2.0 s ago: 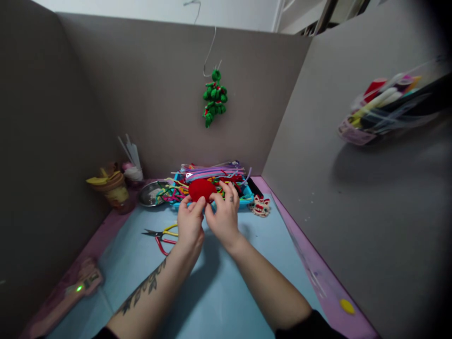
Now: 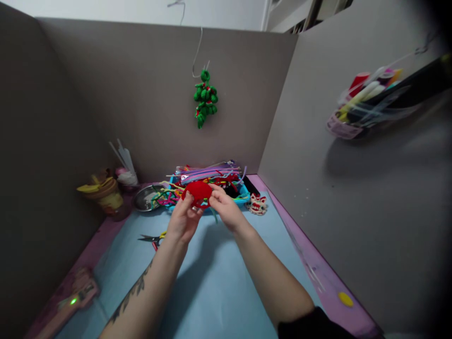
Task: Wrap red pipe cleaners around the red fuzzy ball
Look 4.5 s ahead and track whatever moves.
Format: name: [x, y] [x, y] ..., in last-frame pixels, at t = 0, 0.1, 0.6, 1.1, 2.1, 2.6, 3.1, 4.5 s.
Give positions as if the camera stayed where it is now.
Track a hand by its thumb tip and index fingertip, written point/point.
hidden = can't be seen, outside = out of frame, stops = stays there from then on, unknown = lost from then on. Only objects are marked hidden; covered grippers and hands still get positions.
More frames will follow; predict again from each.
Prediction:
left hand: [193, 192]/[193, 189] [194, 193]/[193, 191] [193, 194]/[191, 191] [206, 204]/[196, 200] [189, 194]/[189, 193] [188, 192]/[187, 192] [208, 206]/[197, 207] [185, 191]/[185, 191]

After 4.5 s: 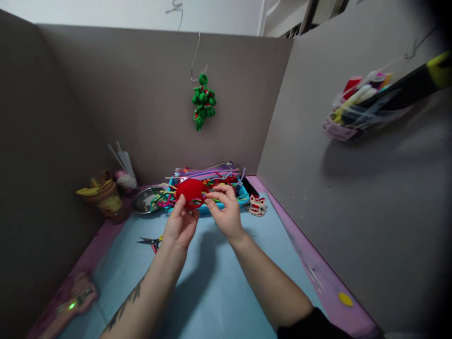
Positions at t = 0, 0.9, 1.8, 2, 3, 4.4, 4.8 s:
red fuzzy ball with pipe cleaner frame: [191, 193] [201, 190] [198, 193] [198, 194] [194, 192] [207, 192] [208, 190]
left hand: [184, 193]/[184, 192] [199, 199]/[193, 195] [204, 202]/[197, 199] [205, 203]/[198, 199] [188, 195]/[185, 189] [210, 206]/[209, 204] [203, 202]/[203, 195]

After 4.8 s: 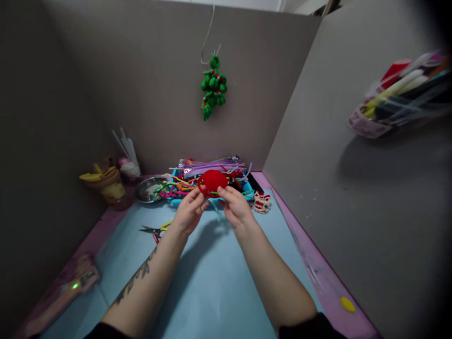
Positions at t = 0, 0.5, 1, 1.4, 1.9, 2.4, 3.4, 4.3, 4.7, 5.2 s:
red fuzzy ball with pipe cleaner frame: [213, 183] [211, 185] [204, 187] [202, 188] [203, 193] [212, 193] [210, 189] [195, 204] [203, 211] [208, 215]
left hand: [207, 195]/[207, 188] [206, 195]/[208, 194] [197, 189]/[192, 184] [194, 190]/[191, 188] [193, 191]/[192, 182] [188, 188]/[186, 176] [199, 190]/[199, 183] [192, 187]/[200, 188] [197, 193]/[211, 195] [207, 197]/[214, 199]
right hand: [215, 188]/[217, 188] [217, 187]/[220, 191] [209, 195]/[211, 195] [217, 184]/[212, 187] [218, 186]/[214, 191] [221, 188]/[216, 184] [217, 185]/[214, 181] [197, 207]/[194, 208] [204, 205]/[212, 183] [210, 206]/[216, 182]

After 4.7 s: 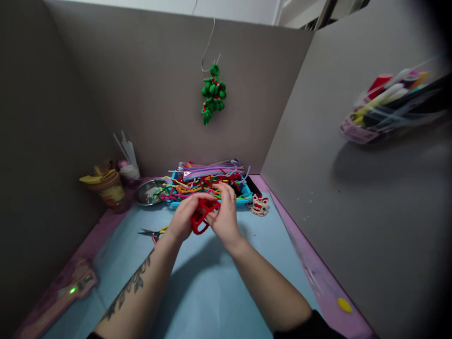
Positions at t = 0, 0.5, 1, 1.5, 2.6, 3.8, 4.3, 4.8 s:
red fuzzy ball with pipe cleaner frame: [203, 213] [208, 217] [193, 207] [191, 205] [208, 188] [192, 196] stops
left hand: [197, 195]/[211, 198] [207, 200]/[213, 201] [185, 187]/[200, 187] [186, 190]/[198, 188] [198, 192]/[195, 185] [171, 182]/[191, 177] [178, 186]/[193, 182] [175, 183]/[196, 184]
right hand: [204, 207]/[212, 186] [209, 208]/[216, 185] [214, 204]/[212, 202] [200, 221]/[195, 220] [220, 189]/[218, 192] [203, 212]/[193, 211] [207, 214]/[199, 208] [207, 214]/[199, 210]

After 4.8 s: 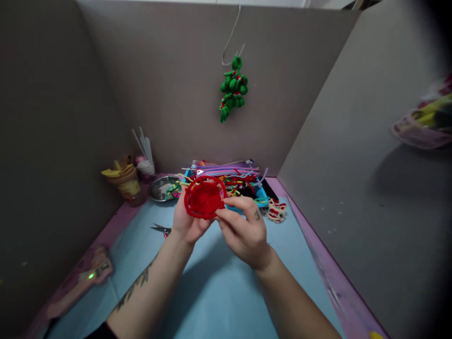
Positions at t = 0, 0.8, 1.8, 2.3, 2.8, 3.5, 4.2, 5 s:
red fuzzy ball with pipe cleaner frame: [205, 198] [202, 201] [197, 191] [193, 190] [197, 193] [220, 190] [214, 191] [211, 189]
left hand: [190, 181]/[211, 184] [188, 180]/[212, 183] [184, 182]/[200, 178] [181, 183]/[200, 176] [179, 180]/[195, 176] [209, 187]/[205, 185] [210, 192]/[194, 178] [209, 191]/[199, 177]
right hand: [223, 217]/[215, 213] [217, 225]/[211, 221] unknown

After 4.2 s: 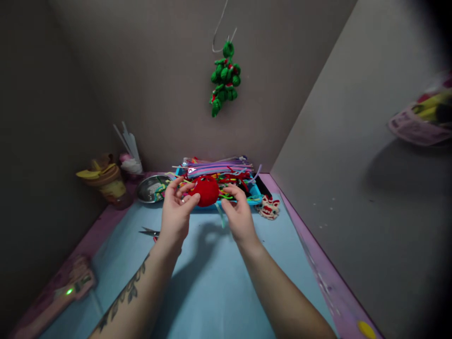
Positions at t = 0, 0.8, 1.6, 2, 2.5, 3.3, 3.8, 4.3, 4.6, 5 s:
red fuzzy ball with pipe cleaner frame: [205, 192] [202, 190] [130, 175] [135, 175] [144, 174] [147, 175] [206, 192] [211, 230] [208, 228] [211, 239]
red pipe cleaner: hidden hidden [229, 174] [230, 163] [260, 129] [268, 226] [251, 236] [272, 271] [266, 268] [268, 272]
left hand: [201, 194]/[183, 178] [199, 193]/[189, 178] [126, 180]/[106, 172] [127, 181]/[114, 174] [138, 178]/[127, 171] [143, 179]/[135, 173] [198, 197]/[196, 185] [206, 235]/[200, 218] [203, 238]/[196, 218] [202, 239]/[200, 220]
right hand: [222, 200]/[224, 190] [223, 196]/[220, 193] [229, 170]/[226, 166] [242, 148]/[241, 147] [282, 135]/[279, 134] [280, 179]/[276, 173] [246, 215]/[239, 212] [232, 236]/[228, 237] [231, 238]/[226, 238] [229, 245]/[221, 242]

